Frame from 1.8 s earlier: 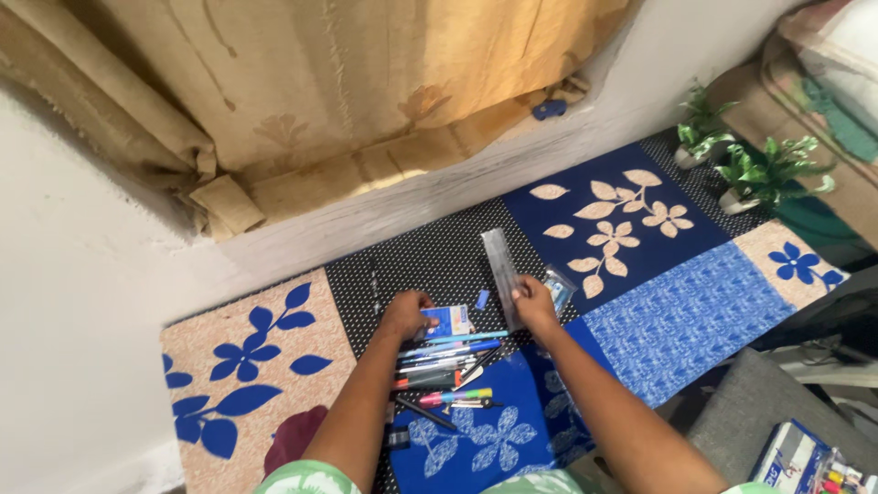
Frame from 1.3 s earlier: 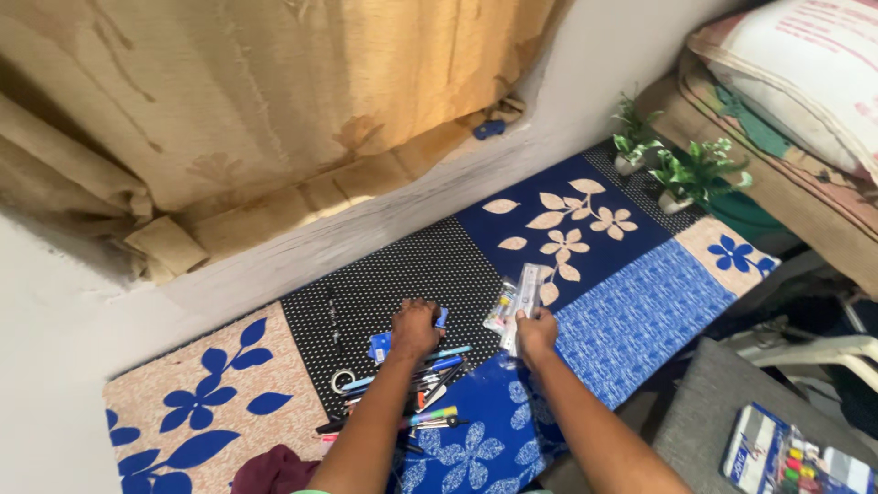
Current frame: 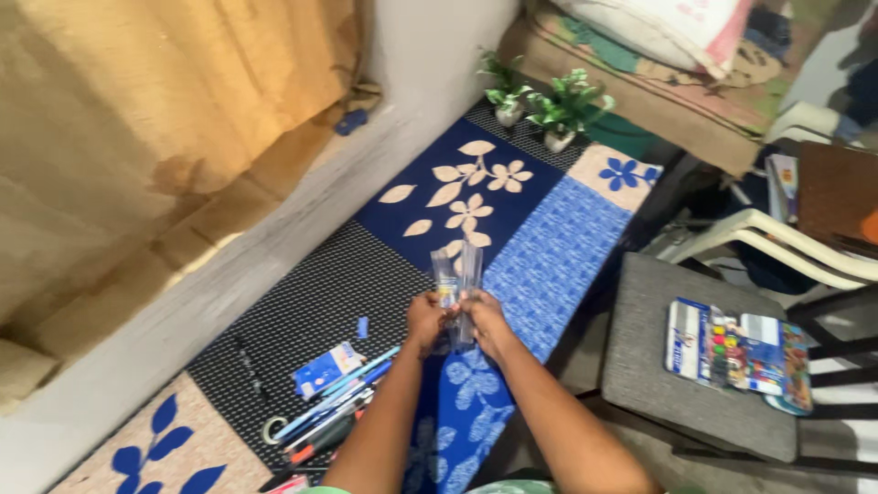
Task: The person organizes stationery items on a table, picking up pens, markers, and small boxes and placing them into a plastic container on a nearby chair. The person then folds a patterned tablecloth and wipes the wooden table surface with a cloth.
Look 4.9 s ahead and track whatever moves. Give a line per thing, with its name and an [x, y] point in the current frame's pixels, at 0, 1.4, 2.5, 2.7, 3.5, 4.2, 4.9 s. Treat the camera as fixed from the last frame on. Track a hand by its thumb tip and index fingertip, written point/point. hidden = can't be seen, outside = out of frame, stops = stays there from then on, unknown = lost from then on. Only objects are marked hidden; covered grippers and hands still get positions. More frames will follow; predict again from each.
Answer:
clear plastic ruler: [468, 288] [705, 375] [747, 341] [757, 333] stops
small clear stationery packet: [446, 285] [756, 324] hidden hidden hidden hidden hidden
small black case: outside outside outside outside outside [320, 467] [452, 326]
left hand: [457, 309]/[447, 302] [690, 351]/[690, 337] [705, 275]/[737, 252] [642, 242]/[670, 214] [300, 440]/[278, 409] [288, 416]/[281, 411] [394, 353]/[380, 320]
right hand: [459, 298]/[458, 293] [698, 366]/[707, 370] [712, 273]/[751, 253] [653, 239]/[690, 211] [354, 401]/[350, 375] [316, 490]/[301, 462] [441, 335]/[450, 303]

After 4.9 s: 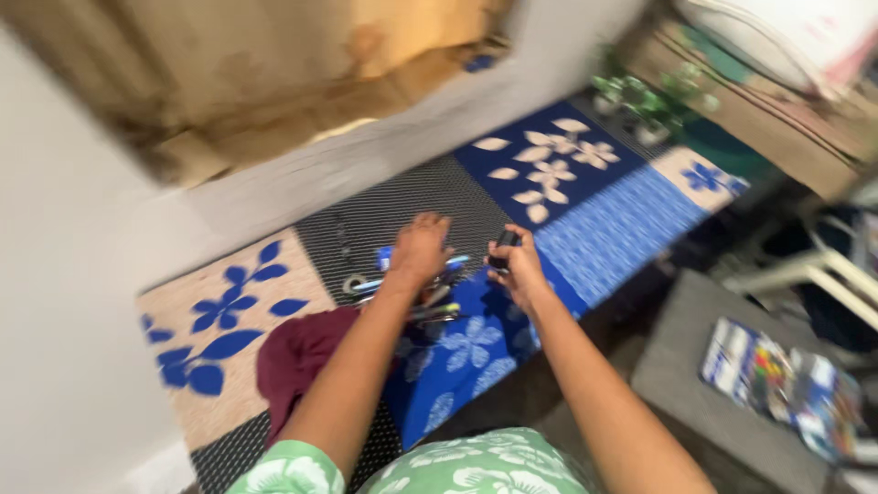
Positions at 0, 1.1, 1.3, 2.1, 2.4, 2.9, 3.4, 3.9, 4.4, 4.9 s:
small black case: [503, 250] [793, 426] [799, 419] [724, 351] [736, 349] [755, 340] [763, 336] stops
small blue and white box: [388, 258] [388, 258] [388, 258] [388, 258] [388, 258] [388, 258] [388, 258] [388, 258] [388, 258] [399, 283]
small blue eraser: [443, 241] [443, 241] [443, 241] [443, 241] [443, 241] [443, 241] [443, 241] [443, 241] [443, 241] [429, 261]
left hand: [450, 255]/[446, 225] [728, 354]/[753, 341] [727, 347]/[742, 340] [729, 342]/[733, 326] [732, 344]/[733, 328] [726, 338]/[732, 321] [688, 247]/[720, 216] [457, 280]/[465, 245] [383, 287]/[373, 269] [368, 281]/[352, 266]
right hand: [493, 254]/[506, 233] [790, 409]/[816, 422] [790, 412]/[818, 412] [740, 350]/[733, 342] [749, 352]/[741, 336] [770, 336]/[770, 323] [719, 248]/[753, 220] [520, 264]/[528, 237] [453, 267]/[442, 246] [426, 275]/[449, 274]

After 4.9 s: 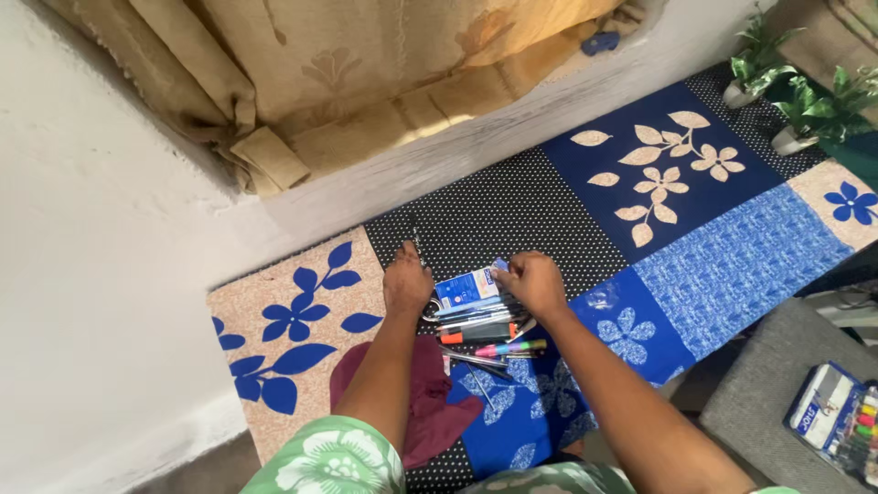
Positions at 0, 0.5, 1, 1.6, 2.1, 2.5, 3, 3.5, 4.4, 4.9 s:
small blue and white box: [465, 288] [454, 290] [514, 246] [773, 380] [872, 455] outside outside outside hidden hidden
small blue eraser: [501, 266] [515, 256] [528, 247] hidden hidden hidden hidden hidden hidden hidden
black pen with silver bands: [414, 233] [440, 252] [473, 233] [645, 344] [792, 439] [831, 460] hidden hidden hidden hidden
bunch of pens and markers: [477, 324] [477, 324] [477, 324] [477, 324] [477, 324] [477, 324] [477, 324] [477, 324] [517, 306] [522, 303]
black and orange highlighter: [476, 333] [476, 333] [476, 333] [476, 333] [476, 333] [476, 333] [476, 333] [476, 333] [478, 310] [479, 299]
left hand: [426, 270]/[410, 252] [423, 282]/[415, 265] [470, 266]/[460, 256] [734, 390]/[737, 369] [793, 395]/[790, 380] [802, 388]/[799, 384] [839, 369]/[837, 359] [805, 264]/[793, 242] [519, 352]/[509, 282] [513, 339]/[523, 285]
right hand: [494, 278]/[520, 280] [469, 297]/[469, 276] [512, 259]/[512, 246] [731, 356]/[724, 356] [836, 435]/[830, 436] [842, 437]/outside [872, 418]/outside [872, 265]/outside [524, 328]/[513, 279] [518, 337]/[532, 293]

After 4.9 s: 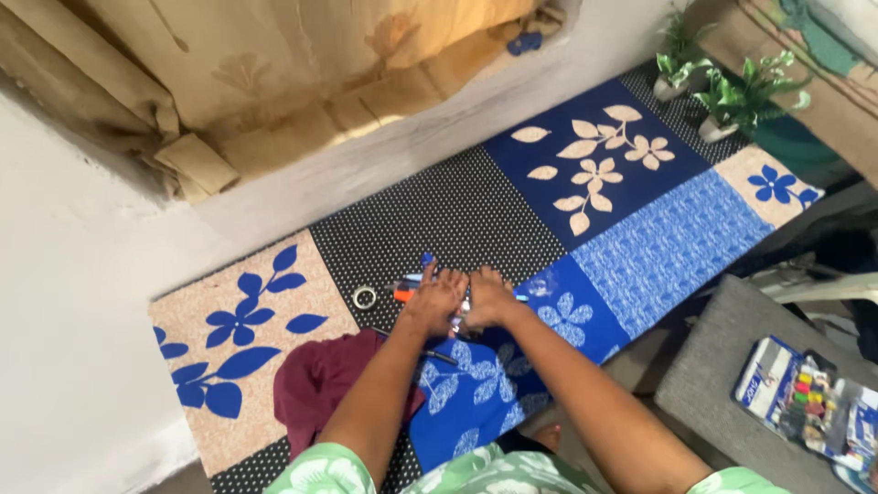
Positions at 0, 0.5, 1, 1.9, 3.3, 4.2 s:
bunch of pens and markers: [460, 295] [435, 281] [466, 268] [583, 232] [463, 258] [562, 237]
black and orange highlighter: [416, 294] [425, 288] [424, 269] hidden [415, 310] [454, 312]
left hand: [454, 333]/[462, 277] [420, 365]/[414, 281] [416, 319]/[406, 270] [430, 345]/[461, 252] [461, 308]/[463, 304] [473, 324]/[482, 322]
right hand: [458, 330]/[473, 285] [457, 317]/[464, 280] [493, 301]/[496, 269] [574, 267]/[593, 246] [486, 278]/[485, 257] [562, 279]/[581, 244]

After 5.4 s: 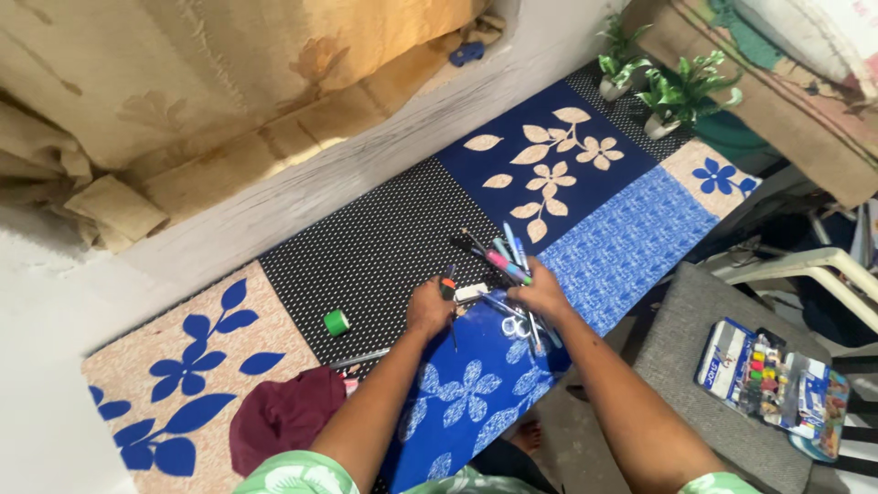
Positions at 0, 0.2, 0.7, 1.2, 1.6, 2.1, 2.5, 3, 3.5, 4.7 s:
bunch of pens and markers: [510, 268] [518, 248] [486, 230] [509, 233] [515, 271] [570, 293] [728, 353] [748, 367] [728, 341] [746, 347]
black and orange highlighter: [446, 290] [459, 291] [460, 298] [454, 298] [442, 291] [520, 304] [680, 359] [717, 379] [709, 337] hidden
left hand: [450, 303]/[443, 287] [463, 303]/[452, 288] [468, 311]/[454, 293] [467, 322]/[455, 294] [453, 307]/[450, 294] [534, 268]/[544, 267] [722, 328]/[714, 330] [746, 355]/[745, 361] [739, 338]/[735, 345] [750, 348]/[733, 321]
right hand: [509, 292]/[515, 267] [515, 281]/[524, 250] [491, 257]/[498, 229] [503, 263]/[509, 228] [504, 300]/[512, 272] [557, 294]/[555, 280] [715, 345]/[717, 333] [749, 368]/[744, 358] [722, 346]/[744, 344] [754, 372]/[762, 369]

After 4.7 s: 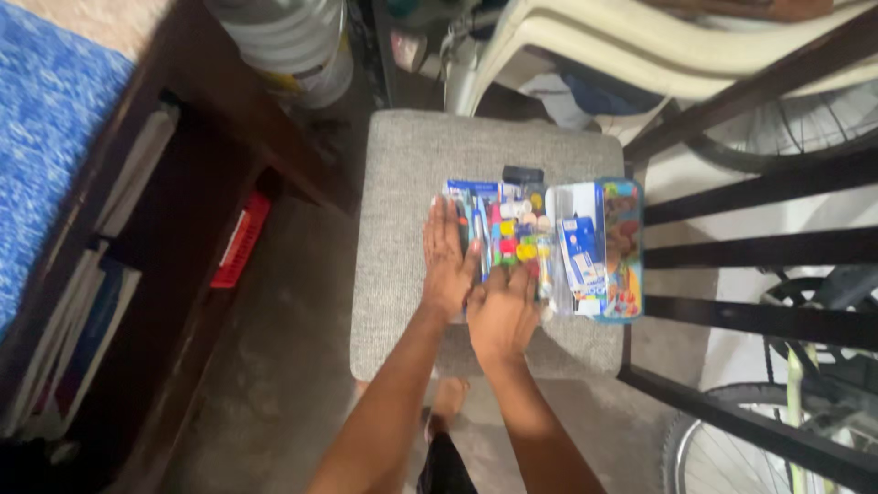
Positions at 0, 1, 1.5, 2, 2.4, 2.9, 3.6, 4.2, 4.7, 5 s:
bunch of pens and markers: [479, 236] [523, 276] stops
left hand: [478, 240]/[448, 202] [428, 264]/[401, 227] unknown
right hand: [483, 286]/[496, 271] [490, 317]/[500, 282] unknown

